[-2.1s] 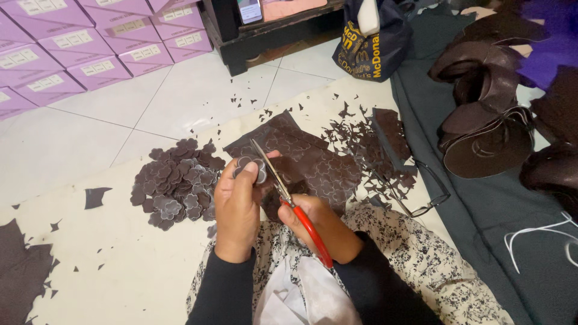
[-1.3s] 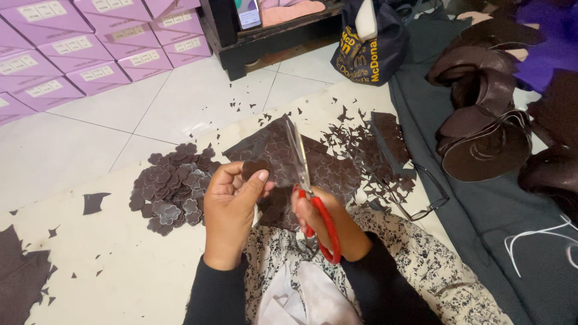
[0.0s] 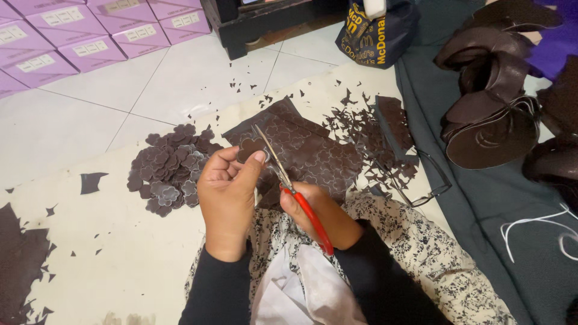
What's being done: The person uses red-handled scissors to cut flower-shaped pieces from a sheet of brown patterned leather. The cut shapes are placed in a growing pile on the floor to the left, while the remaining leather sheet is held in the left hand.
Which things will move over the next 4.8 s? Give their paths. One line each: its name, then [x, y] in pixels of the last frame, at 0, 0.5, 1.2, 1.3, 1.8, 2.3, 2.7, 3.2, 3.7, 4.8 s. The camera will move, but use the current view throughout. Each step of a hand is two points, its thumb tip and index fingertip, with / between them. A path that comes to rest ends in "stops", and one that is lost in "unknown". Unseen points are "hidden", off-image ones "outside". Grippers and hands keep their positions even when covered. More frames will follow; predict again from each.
red-handled scissors: [291, 188] [292, 190] [291, 190] [291, 191] [293, 188] [291, 186] [292, 187] [299, 176] [288, 189] [307, 170]
small brown leather flower: [253, 152] [248, 153] [249, 158] [249, 161] [260, 166] [259, 163] [255, 163] [252, 165] [251, 163] [257, 161]
left hand: [257, 156]/[250, 148] [255, 159]/[247, 152] [256, 161]/[249, 155] [254, 162]/[251, 158] [262, 163]/[260, 161] [262, 158]/[258, 157] [257, 158]/[258, 156] [254, 159]/[255, 156] [256, 158]/[259, 156] [268, 162]/[266, 150]
right hand: [281, 198]/[293, 210] [282, 200]/[295, 213] [281, 201]/[296, 215] [282, 202]/[297, 216] [286, 197]/[293, 214] [282, 195]/[295, 210] [283, 198]/[296, 207] [292, 184]/[295, 202] [278, 204]/[285, 205] [291, 183]/[293, 189]

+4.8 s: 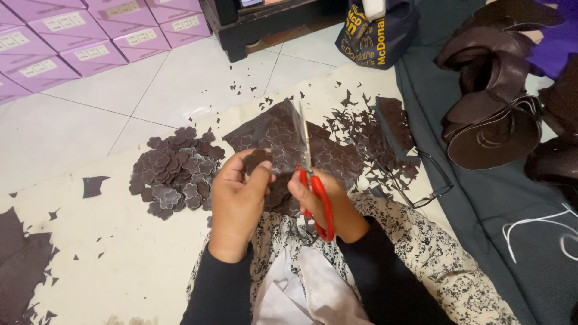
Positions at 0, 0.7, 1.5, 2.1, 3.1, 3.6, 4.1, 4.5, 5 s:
red-handled scissors: [308, 172] [326, 162] [289, 187] [287, 190] [313, 171] [329, 173] [327, 170] [320, 174] [324, 168]
small brown leather flower: [258, 162] [292, 171] [255, 164] [252, 166] [269, 172] [187, 154] hidden hidden hidden
brown leather strip with flower outlines: hidden hidden hidden hidden hidden [284, 182] [284, 182] [297, 164] [299, 148]
left hand: [269, 164]/[267, 152] [273, 169]/[274, 159] [255, 160]/[256, 160] [254, 162]/[250, 161] [271, 172]/[270, 164] [181, 158]/[148, 156] [288, 193]/[285, 172] [278, 186]/[275, 178] [287, 171]/[277, 162]
right hand: [292, 184]/[294, 190] [301, 175]/[299, 178] [276, 211]/[283, 209] [274, 211]/[285, 210] [302, 177]/[307, 193] [316, 175]/[323, 192] [314, 175]/[322, 191] [309, 180]/[323, 194] [309, 173]/[313, 182]

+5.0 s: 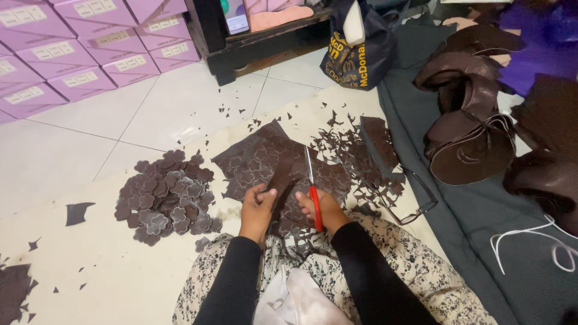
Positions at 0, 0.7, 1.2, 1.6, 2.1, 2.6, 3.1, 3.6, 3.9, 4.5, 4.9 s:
red-handled scissors: [312, 187] [343, 174] [330, 181] [329, 186] [320, 193] [288, 210] [291, 210] [294, 211] stops
brown leather strip with flower outlines: [281, 176] [311, 181] [305, 191] hidden hidden [272, 204] [272, 200] [269, 204] [263, 209] [263, 213] [266, 217]
left hand: [275, 192]/[265, 183] [276, 190]/[266, 182] [280, 185]/[294, 195] [289, 200]/[288, 206] [275, 190]/[281, 192] [262, 182]/[267, 184] [265, 183]/[270, 186] [265, 183]/[269, 187] [262, 185]/[267, 189] [264, 187]/[268, 190] [266, 188]/[270, 191]
right hand: [297, 193]/[302, 202] [321, 181]/[323, 180] [305, 190]/[301, 187] [307, 195]/[311, 187] [298, 208]/[299, 201] [275, 226]/[282, 226] [279, 227]/[286, 227] [285, 220]/[293, 231] [284, 223]/[296, 234] stops

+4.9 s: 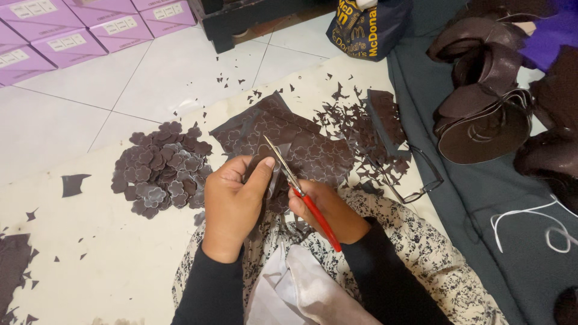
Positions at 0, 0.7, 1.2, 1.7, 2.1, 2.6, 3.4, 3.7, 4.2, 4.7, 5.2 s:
red-handled scissors: [298, 190] [298, 188] [298, 172] [299, 184] [299, 185] [297, 187] [293, 182] [288, 181] [292, 180] [299, 177] [294, 182]
brown leather strip with flower outlines: [275, 184] [278, 208] [305, 202] [286, 201] [277, 197] [264, 201] [235, 160] [225, 172] [233, 178] [224, 159] [223, 156]
left hand: [268, 161]/[272, 164] [273, 162]/[276, 164] [281, 159]/[282, 165] [272, 156]/[276, 155] [267, 157]/[273, 155] [263, 157]/[266, 157] [259, 151]/[266, 157] [259, 149]/[265, 154] [268, 152]/[263, 156] [255, 149]/[253, 150] [265, 154]/[260, 149]
right hand: [288, 201]/[298, 208] [290, 201]/[290, 203] [290, 196]/[285, 198] [298, 198]/[298, 204] [293, 200]/[299, 207] [289, 201]/[301, 211] [284, 191]/[287, 203] [279, 196]/[283, 204] [285, 190]/[285, 205] [287, 189]/[293, 201] [282, 203]/[288, 205]

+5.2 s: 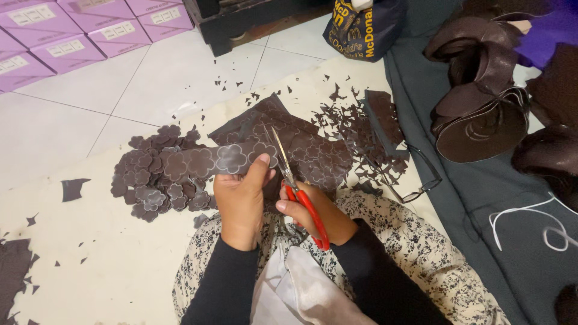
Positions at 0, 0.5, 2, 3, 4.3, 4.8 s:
brown leather strip with flower outlines: [221, 160] [220, 157] [215, 154] [243, 176] [220, 163] [215, 153]
left hand: [263, 157]/[258, 152] [262, 159]/[261, 159] [262, 158]/[259, 155] [281, 159]/[285, 163] [261, 153]/[253, 150] [261, 155]/[258, 152]
right hand: [280, 205]/[286, 207] [281, 215]/[292, 213] [286, 210]/[296, 208] [291, 193]/[293, 200] [283, 199]/[289, 204] [284, 201]/[292, 205]

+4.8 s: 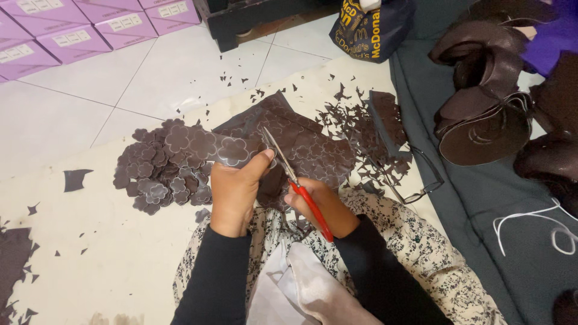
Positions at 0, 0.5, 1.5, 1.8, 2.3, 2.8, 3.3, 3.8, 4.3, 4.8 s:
brown leather strip with flower outlines: [221, 148] [223, 150] [216, 144] [230, 139] [232, 140] [230, 138] [236, 134] [236, 130] [239, 137] [243, 142]

